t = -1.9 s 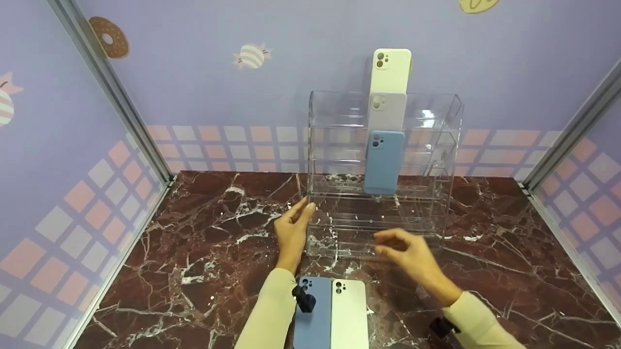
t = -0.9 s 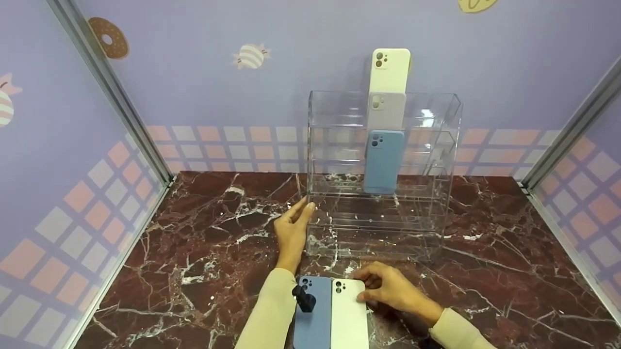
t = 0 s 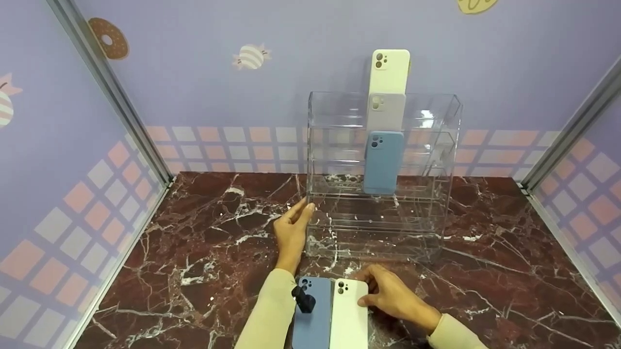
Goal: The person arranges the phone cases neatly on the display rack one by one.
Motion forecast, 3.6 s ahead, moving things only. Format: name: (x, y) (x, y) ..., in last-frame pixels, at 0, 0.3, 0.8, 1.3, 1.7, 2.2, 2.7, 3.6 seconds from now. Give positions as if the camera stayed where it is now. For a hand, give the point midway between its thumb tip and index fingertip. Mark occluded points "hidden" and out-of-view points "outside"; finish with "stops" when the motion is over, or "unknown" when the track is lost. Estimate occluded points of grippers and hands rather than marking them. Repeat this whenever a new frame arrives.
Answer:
white phone case: (349, 318) (352, 315) (361, 295) (362, 277) (366, 259) (374, 231) (382, 204) (386, 169)
right hand: (355, 287) (356, 282) (367, 258) (371, 246) (376, 230) (387, 203) (397, 177) (402, 141)

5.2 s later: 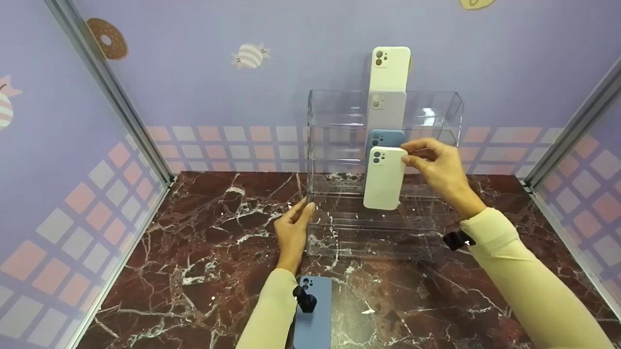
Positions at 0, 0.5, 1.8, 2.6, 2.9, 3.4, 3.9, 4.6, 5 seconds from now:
white phone case: (385, 177) (383, 187) (382, 196) stops
right hand: (399, 151) (395, 159) (394, 170) (401, 178) (392, 198) (369, 232) (341, 258) (321, 279) (320, 286)

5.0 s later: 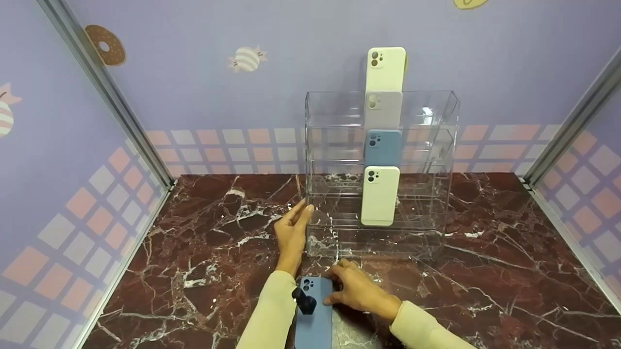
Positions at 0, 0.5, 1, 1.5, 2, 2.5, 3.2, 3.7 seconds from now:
slate blue phone case: (314, 315) (314, 314) (323, 305) (335, 282) (349, 254) (364, 233) (375, 225) (377, 228)
right hand: (320, 287) (324, 285) (331, 269) (343, 249) (360, 225) (377, 209) (387, 199) (389, 201)

